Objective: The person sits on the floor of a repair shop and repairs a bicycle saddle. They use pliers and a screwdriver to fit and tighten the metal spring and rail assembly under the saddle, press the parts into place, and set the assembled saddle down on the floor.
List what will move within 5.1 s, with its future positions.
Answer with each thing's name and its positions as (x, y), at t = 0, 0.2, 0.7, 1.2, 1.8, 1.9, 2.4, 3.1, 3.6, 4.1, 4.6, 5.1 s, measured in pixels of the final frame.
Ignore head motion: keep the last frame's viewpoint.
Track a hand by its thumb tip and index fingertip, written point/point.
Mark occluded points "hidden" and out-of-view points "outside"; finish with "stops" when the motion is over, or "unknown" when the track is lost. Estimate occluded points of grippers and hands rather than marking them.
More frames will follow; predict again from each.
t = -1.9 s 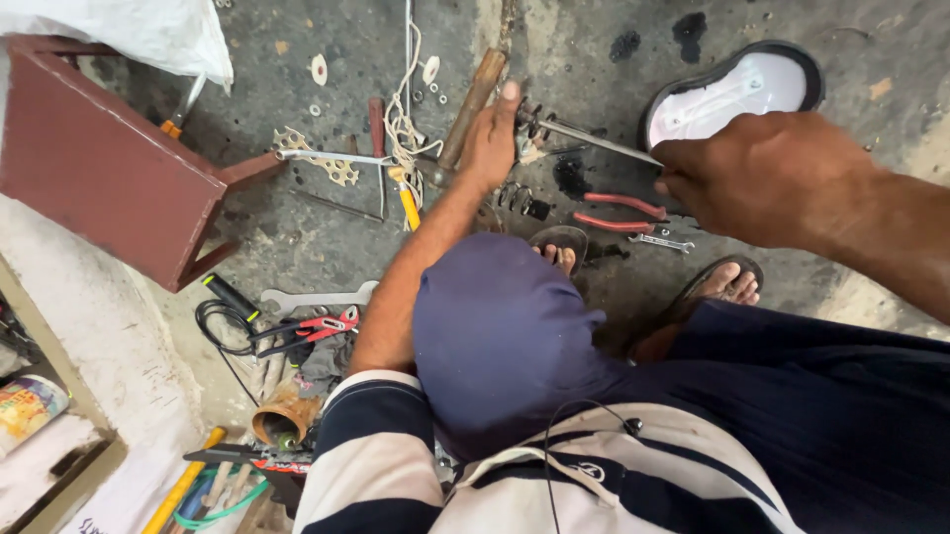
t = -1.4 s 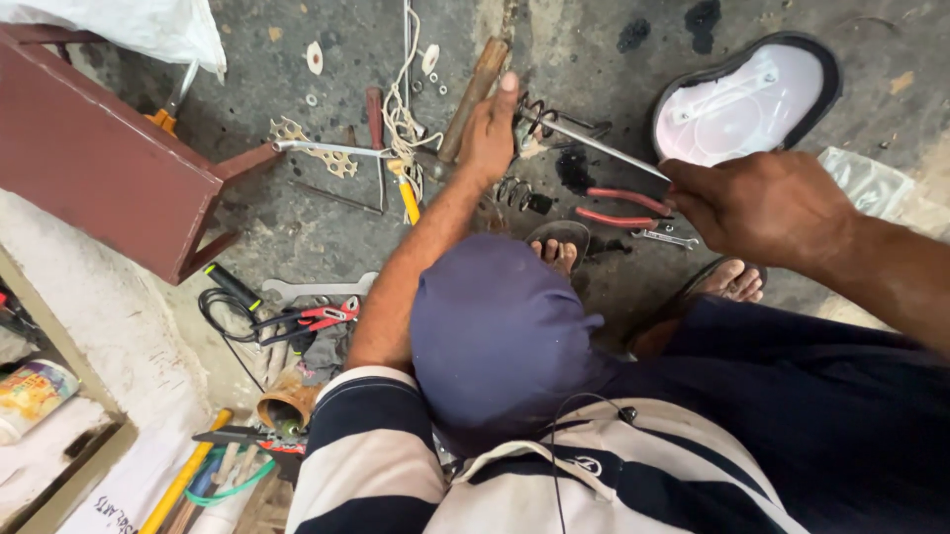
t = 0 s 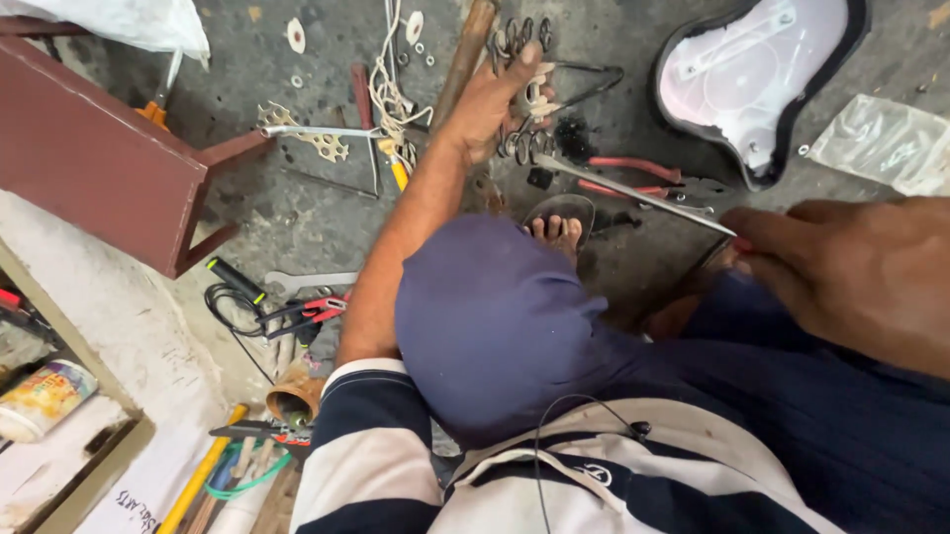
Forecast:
red-handled screwdriver: (705, 223) (703, 217) (658, 210) (625, 203) (665, 143) (665, 141) (643, 206) (706, 236) (679, 230) (650, 253) (624, 223) (654, 149)
metal spring and rail assembly: (540, 95) (535, 95) (535, 94) (534, 98) (535, 85) (536, 82) (553, 111) (546, 112) stops
left hand: (519, 46)/(530, 48) (503, 40)/(541, 65) (495, 33)/(544, 60) (487, 36)/(540, 71) (483, 17)/(533, 53) (486, 14)/(535, 52) (520, 47)/(558, 78) (499, 46)/(544, 85) (492, 48)/(542, 84) (492, 50)/(541, 88) (493, 50)/(541, 88) (521, 52)/(543, 80)
right hand: (760, 267)/(744, 225) (740, 250)/(726, 203) (705, 275)/(696, 205) (678, 281)/(660, 196) (753, 167)/(691, 123) (755, 171)/(690, 125) (667, 244)/(684, 212) (765, 286)/(752, 240) (750, 303)/(719, 224) (689, 333)/(685, 236) (664, 306)/(644, 206) (748, 175)/(678, 120)

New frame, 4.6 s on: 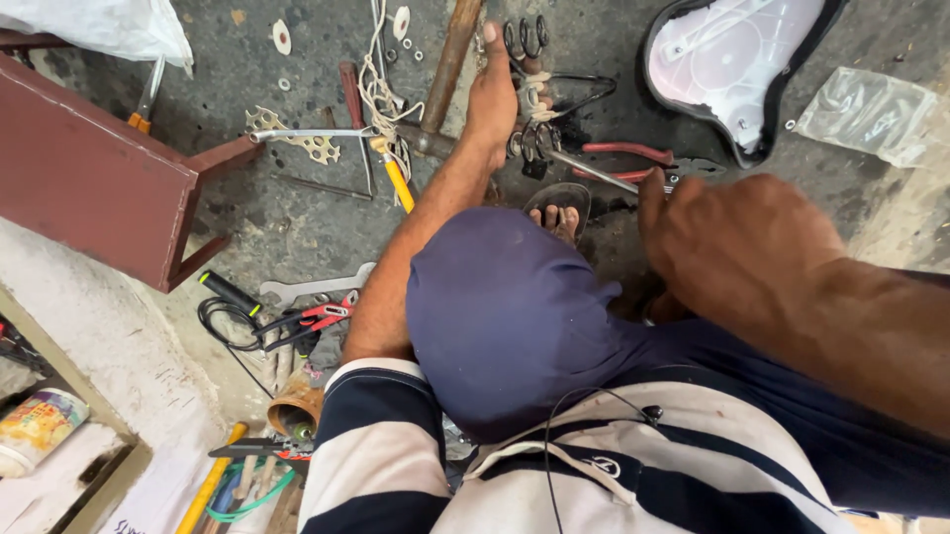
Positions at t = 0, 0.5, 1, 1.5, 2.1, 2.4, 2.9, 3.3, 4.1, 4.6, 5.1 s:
red-handled screwdriver: (638, 190) (660, 117) (632, 123) (633, 108) (656, 92) (660, 72) (613, 154) (590, 181) (626, 160) (620, 148) (621, 134)
left hand: (490, 33)/(538, 72) (519, 33)/(539, 63) (532, 62)/(533, 60) (545, 75)/(544, 77) (553, 80)/(542, 75) (551, 74)/(544, 71) (548, 72)/(545, 70) stops
right hand: (685, 269)/(656, 172) (757, 134)/(683, 86) (698, 174)/(656, 99) (685, 129)/(694, 131) (731, 103)/(693, 56) (735, 80)/(688, 40) (643, 195)/(632, 139) (626, 240)/(609, 182) (678, 245)/(656, 147) (673, 173)/(650, 134) (686, 171)/(639, 119)

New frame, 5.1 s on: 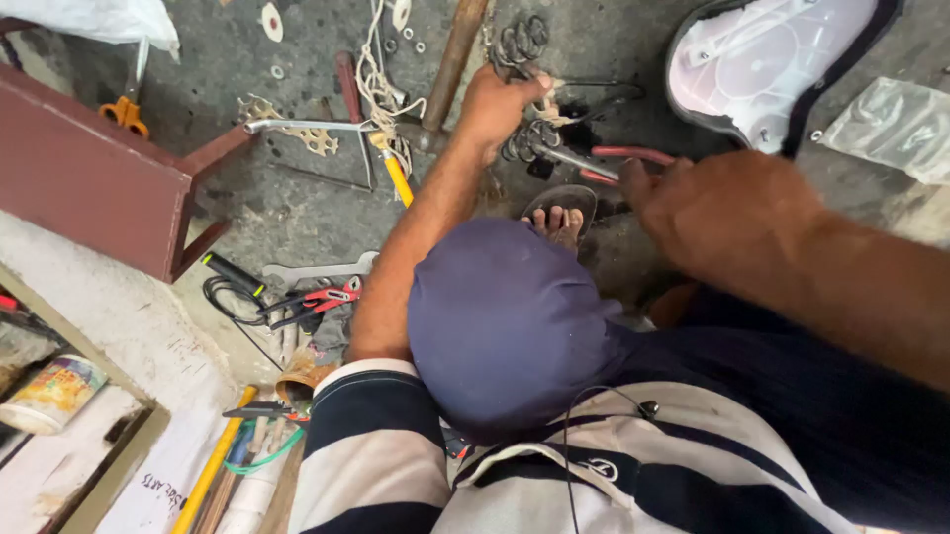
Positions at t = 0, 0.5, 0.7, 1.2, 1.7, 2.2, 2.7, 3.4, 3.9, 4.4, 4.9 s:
red-handled screwdriver: (619, 178) (644, 181) (648, 150) (615, 114) (600, 89) (600, 82) (626, 60) (621, 52) (599, 129) (744, 119) (688, 209)
metal spring and rail assembly: (545, 101) (561, 98) (559, 98) (558, 95) (549, 83) (544, 77) (549, 73) (559, 80) (570, 126) (575, 127) (570, 112)
left hand: (548, 82)/(540, 76) (552, 79)/(552, 50) (540, 67)/(526, 60) (595, 130)/(563, 104) (591, 110)/(563, 97) (579, 102)/(558, 100) (582, 96)/(559, 99) (585, 90)/(561, 83) (583, 129)/(557, 126) (577, 126)/(559, 116) (603, 96)/(552, 82)
right hand: (679, 224)/(639, 162) (686, 244)/(661, 173) (686, 208)/(669, 158) (655, 138)/(666, 134) (649, 103)/(659, 98) (646, 72)/(653, 66) (665, 37)/(685, 27) (671, 72)/(686, 55) (681, 233)/(678, 197) (816, 208)/(829, 169) (757, 245)/(736, 214)

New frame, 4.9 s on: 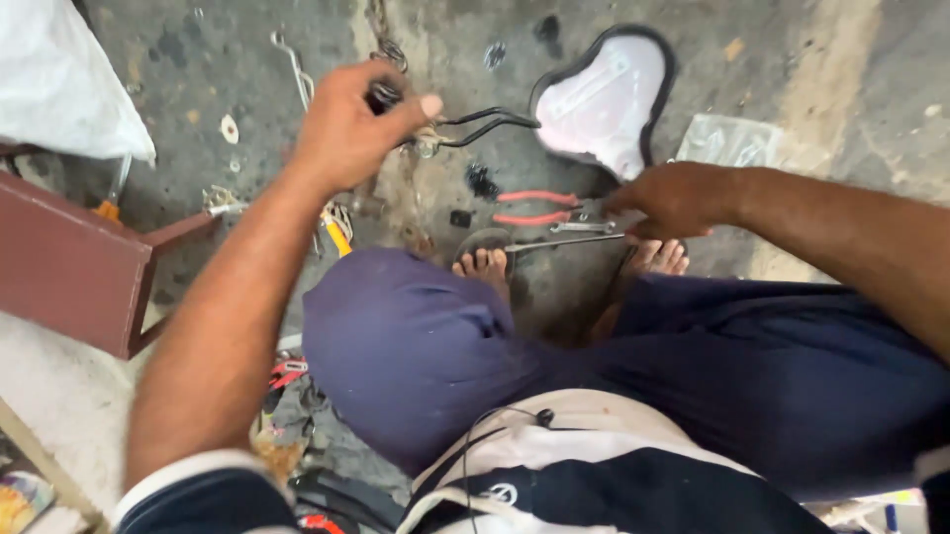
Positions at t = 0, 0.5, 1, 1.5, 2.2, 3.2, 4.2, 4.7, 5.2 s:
red-handled screwdriver: (600, 237) (639, 219) stops
metal spring and rail assembly: (426, 128) (749, 95) (758, 192) (815, 141) (685, 146) (667, 126) (683, 124) (691, 109) (684, 117)
black bicycle saddle with white underside: (606, 104) (606, 104) (605, 98) (679, 116) (662, 121) (665, 110) (680, 114) stops
left hand: (441, 108)/(411, 110) (684, 49)/(683, 81) (654, 149)/(648, 142) (663, 70)/(650, 72) (604, 139)/(612, 131) (625, 193)/(622, 128) (634, 178)/(648, 134) (657, 177)/(645, 130) (635, 179)/(642, 132)
right hand: (635, 237)/(616, 218) (808, 61)/(776, 42) (757, 175)/(765, 151) (806, 136)/(804, 76) (667, 156)/(692, 102) (688, 102)/(701, 71) (702, 171)/(711, 134) (701, 160)/(719, 127) (680, 159)/(716, 121)

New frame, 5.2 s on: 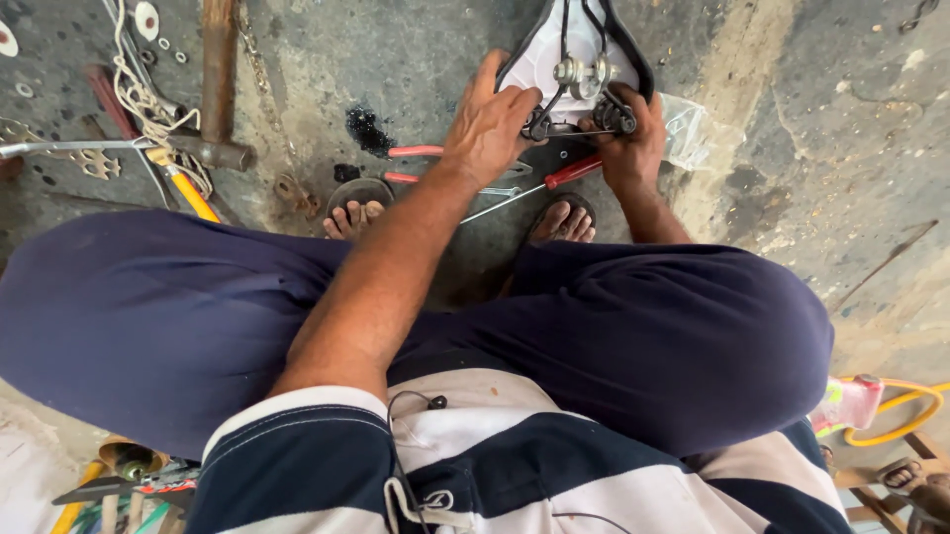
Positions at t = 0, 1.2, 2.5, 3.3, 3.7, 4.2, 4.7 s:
metal spring and rail assembly: (582, 77) (587, 67) (577, 64) (581, 55) (587, 46) (593, 42) (602, 36)
black bicycle saddle with white underside: (576, 67) (577, 63) (583, 45) (584, 36) (586, 33) (591, 29) (596, 19)
left hand: (529, 144)/(536, 91) (537, 139)/(541, 87) (527, 133)/(549, 64) (527, 111)/(527, 60) (525, 108)/(524, 73) (529, 99)/(515, 78) (533, 81)/(527, 61)
right hand: (577, 125)/(615, 85) (590, 114)/(630, 82) (560, 126)/(556, 78) (549, 125)/(565, 71) (543, 108)/(570, 65) (536, 98)/(572, 55) (545, 87)/(579, 48)

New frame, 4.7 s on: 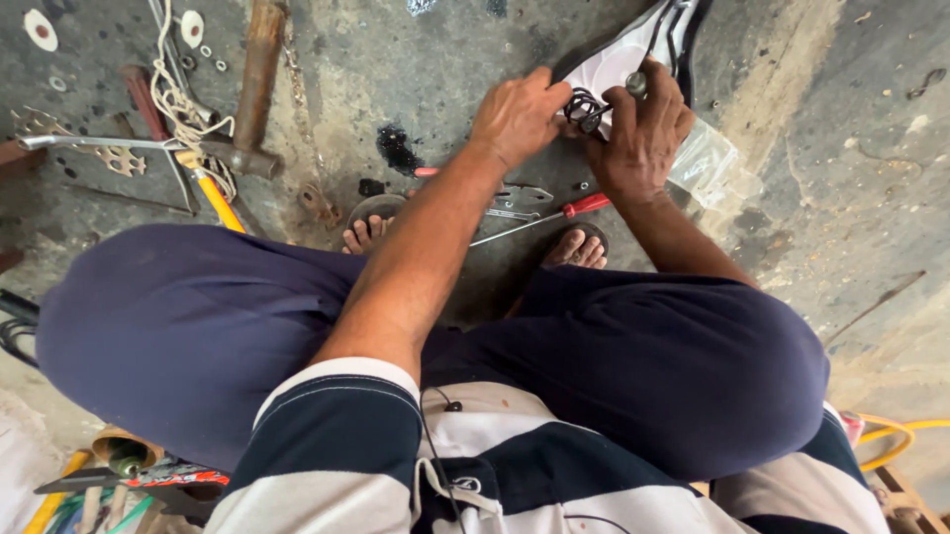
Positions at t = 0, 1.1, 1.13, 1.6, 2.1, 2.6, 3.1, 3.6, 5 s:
metal spring and rail assembly: (631, 88) (633, 81) (632, 81) (634, 77) (677, 81) (607, 90) (567, 106) (557, 130) (503, 96)
black bicycle saddle with white underside: (626, 71) (638, 59) (636, 58) (641, 56) (663, 64) (591, 72) (537, 45) (488, 85) (476, 69)
left hand: (559, 121)/(556, 103) (559, 103)/(564, 91) (559, 103)/(564, 91) (559, 112)/(566, 91) (601, 130)/(592, 60) (590, 76)/(585, 3) (513, 25)/outside (480, 87)/outside (482, 49)/outside
right hand: (571, 129)/(608, 97) (573, 119)/(606, 93) (573, 119)/(606, 94) (577, 120)/(608, 88) (615, 112)/(659, 86) (593, 107)/(626, 35) (532, 188)/(646, 25) (496, 222)/(679, 14) (499, 118)/(555, 53)

